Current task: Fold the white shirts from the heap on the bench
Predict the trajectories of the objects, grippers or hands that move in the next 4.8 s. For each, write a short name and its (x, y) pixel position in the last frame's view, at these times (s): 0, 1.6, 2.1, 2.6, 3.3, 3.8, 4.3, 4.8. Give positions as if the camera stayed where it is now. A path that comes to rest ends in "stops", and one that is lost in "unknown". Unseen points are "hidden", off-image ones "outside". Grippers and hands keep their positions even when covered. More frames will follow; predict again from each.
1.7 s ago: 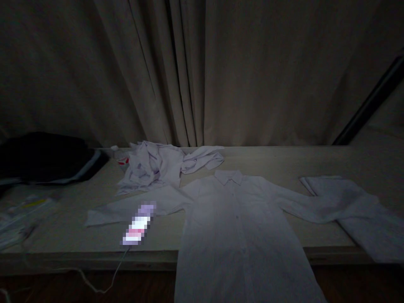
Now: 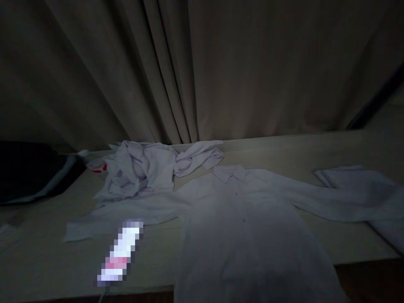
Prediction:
white long-sleeved button-up shirt: (247, 234) (247, 234) (247, 234) (245, 234) (241, 230) (237, 218) stops

